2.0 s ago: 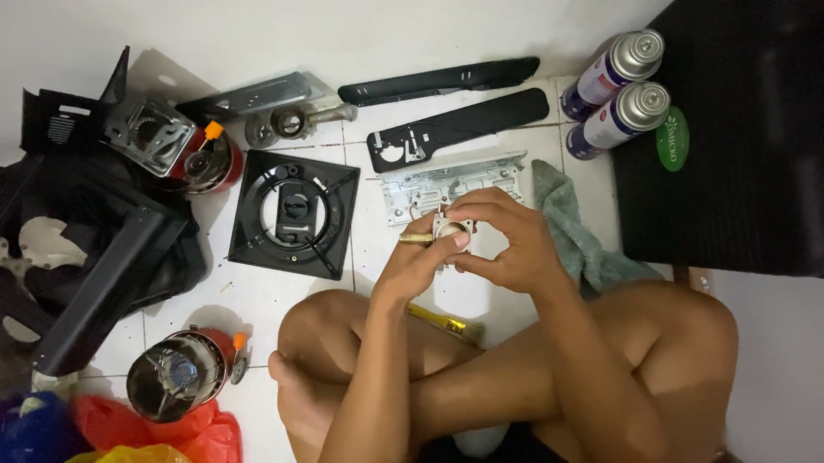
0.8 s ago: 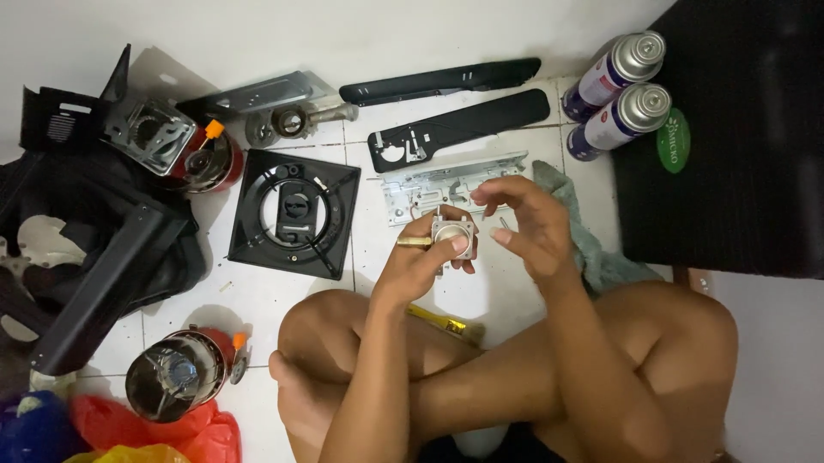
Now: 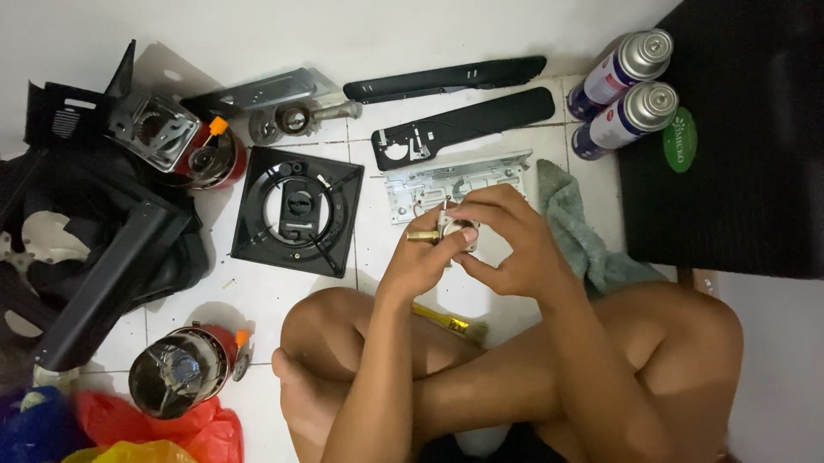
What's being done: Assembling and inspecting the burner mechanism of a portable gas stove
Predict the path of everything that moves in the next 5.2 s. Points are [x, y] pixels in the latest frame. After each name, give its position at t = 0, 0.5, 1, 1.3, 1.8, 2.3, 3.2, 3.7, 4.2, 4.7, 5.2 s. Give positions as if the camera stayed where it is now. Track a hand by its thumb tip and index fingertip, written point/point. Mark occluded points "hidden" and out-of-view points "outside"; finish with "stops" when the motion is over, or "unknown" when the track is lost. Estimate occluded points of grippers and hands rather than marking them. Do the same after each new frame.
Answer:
silver gas valve regulator with brass stem: [457, 231] [456, 232] [455, 232] [455, 231] [448, 226] [448, 226] [450, 228] [446, 231] [434, 235] [440, 246] [437, 262]
left hand: [470, 232]/[471, 226] [469, 231]/[469, 229] [468, 232]/[468, 229] [465, 230]/[465, 228] [459, 227]/[464, 215] [457, 227]/[463, 217] [462, 230]/[467, 217] [461, 237]/[470, 221] [442, 236]/[455, 220] [450, 246]/[461, 231] [454, 273]/[467, 250]
right hand: [454, 248]/[450, 212] [456, 248]/[456, 211] [454, 244]/[457, 211] [453, 246]/[458, 211] [454, 247]/[466, 205] [454, 248]/[466, 207] [453, 249]/[465, 209] [470, 257]/[485, 189] [486, 251]/[485, 245] [479, 257]/[476, 253] [469, 259]/[473, 257]

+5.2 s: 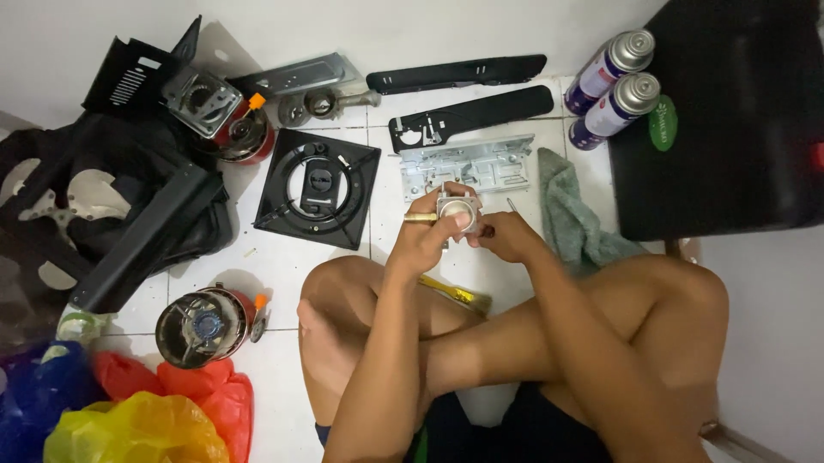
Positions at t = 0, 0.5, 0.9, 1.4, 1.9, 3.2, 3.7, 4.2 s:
silver gas valve regulator with brass stem: [457, 213] [459, 215] [448, 204] [446, 197] stops
left hand: [472, 220]/[483, 205] [477, 220]/[486, 204] [459, 205]/[473, 195] [454, 199]/[466, 193] [461, 197]/[470, 191] stops
right hand: [477, 242]/[480, 241] [479, 233]/[484, 242] [481, 236]/[478, 236] [459, 252]/[461, 245] [455, 240]/[460, 249] [457, 239]/[455, 251] [470, 240]/[468, 248] [460, 233]/[462, 246]

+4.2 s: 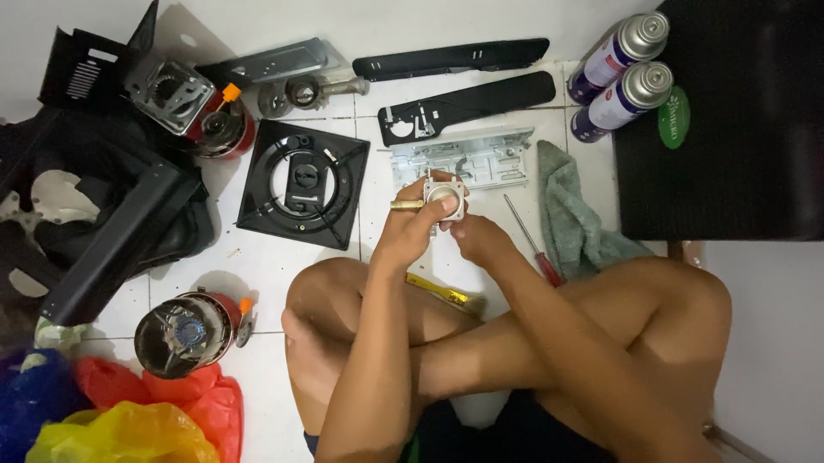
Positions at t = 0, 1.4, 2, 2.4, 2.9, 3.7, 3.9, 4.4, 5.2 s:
silver gas valve regulator with brass stem: [443, 199] [447, 202] [454, 202] [456, 205] stops
left hand: [458, 202]/[468, 191] [458, 204]/[467, 192] [465, 206]/[470, 192] [468, 207]/[470, 193] [476, 206]/[479, 201] stops
right hand: [456, 227]/[458, 240] [487, 184]/[480, 173] [499, 178]/[495, 168] [508, 175]/[504, 172] [489, 188]/[483, 185] stops

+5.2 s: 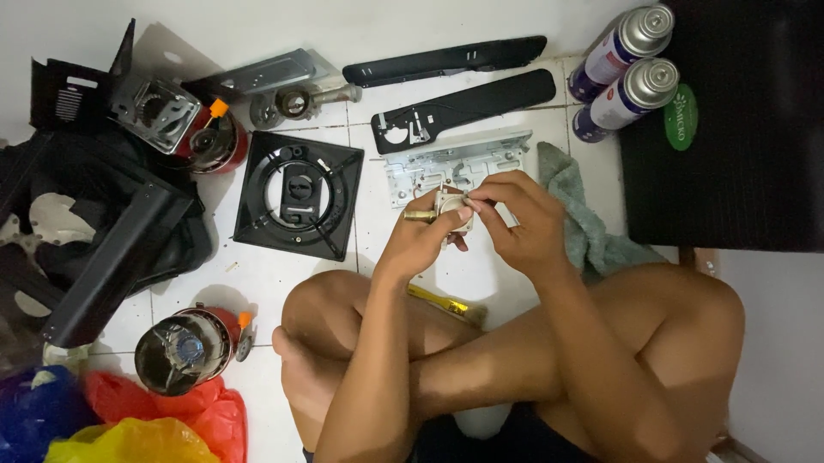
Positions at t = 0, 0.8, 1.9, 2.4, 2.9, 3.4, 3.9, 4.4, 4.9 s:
right hand: [476, 195]/[471, 196] [472, 195]/[471, 197] [475, 193]/[466, 192] [472, 194]/[472, 195] [474, 195]/[471, 197] [476, 196]/[471, 196] [487, 184]/[490, 198] [473, 193]/[473, 193] [476, 190]/[481, 196]

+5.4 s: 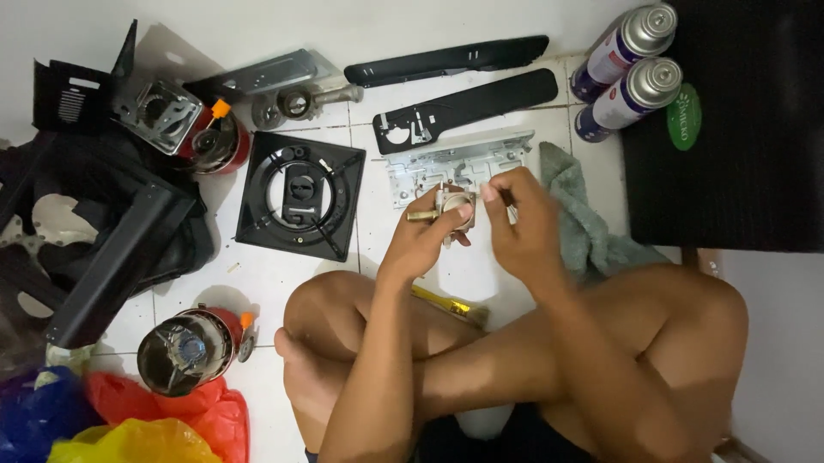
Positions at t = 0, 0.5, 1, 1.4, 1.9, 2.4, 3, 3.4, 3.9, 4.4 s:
silver gas valve regulator with brass stem: [455, 210] [456, 214] [452, 206] [447, 219] [454, 224] [458, 229] [456, 229] [456, 230] [457, 231] [420, 208]
small metal screw: [480, 188] [468, 202] [464, 193] hidden hidden hidden hidden hidden hidden hidden
left hand: [469, 208]/[469, 209] [474, 214]/[472, 222] [469, 206]/[468, 199] [453, 220]/[467, 207] [464, 229]/[471, 216] [466, 235]/[474, 225] [467, 238]/[471, 222] [475, 234]/[480, 226] [469, 233]/[470, 234] [430, 207]/[441, 202]
right hand: [490, 183]/[488, 198] [479, 199]/[474, 203] [470, 188]/[477, 194] [475, 235]/[487, 186] [452, 242]/[455, 200] [454, 242]/[456, 208] [457, 236]/[456, 211] [455, 238]/[454, 210] [449, 246]/[454, 209] [444, 248]/[444, 242]

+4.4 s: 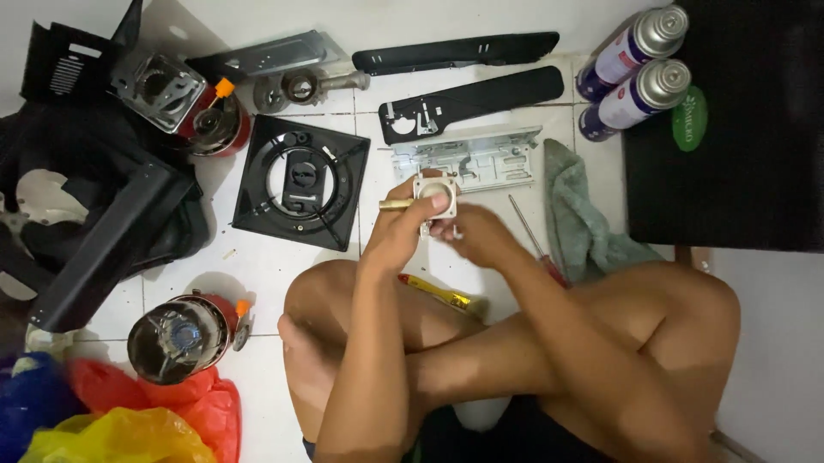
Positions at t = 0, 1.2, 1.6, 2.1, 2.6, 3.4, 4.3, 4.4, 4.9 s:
silver gas valve regulator with brass stem: [435, 197] [435, 196] [440, 192] [454, 187] stops
left hand: [446, 196]/[455, 192] [444, 199]/[458, 182] [449, 194]/[464, 178] [464, 184]/[474, 184] [466, 180]/[470, 195] [470, 182]/[467, 198] stops
right hand: [448, 241]/[448, 235] [451, 235]/[455, 229] [512, 187]/[503, 182] [483, 193]/[483, 193] [478, 199]/[473, 197] [486, 192]/[484, 193] [482, 192]/[476, 190] [480, 192]/[477, 190] [480, 199]/[479, 195]

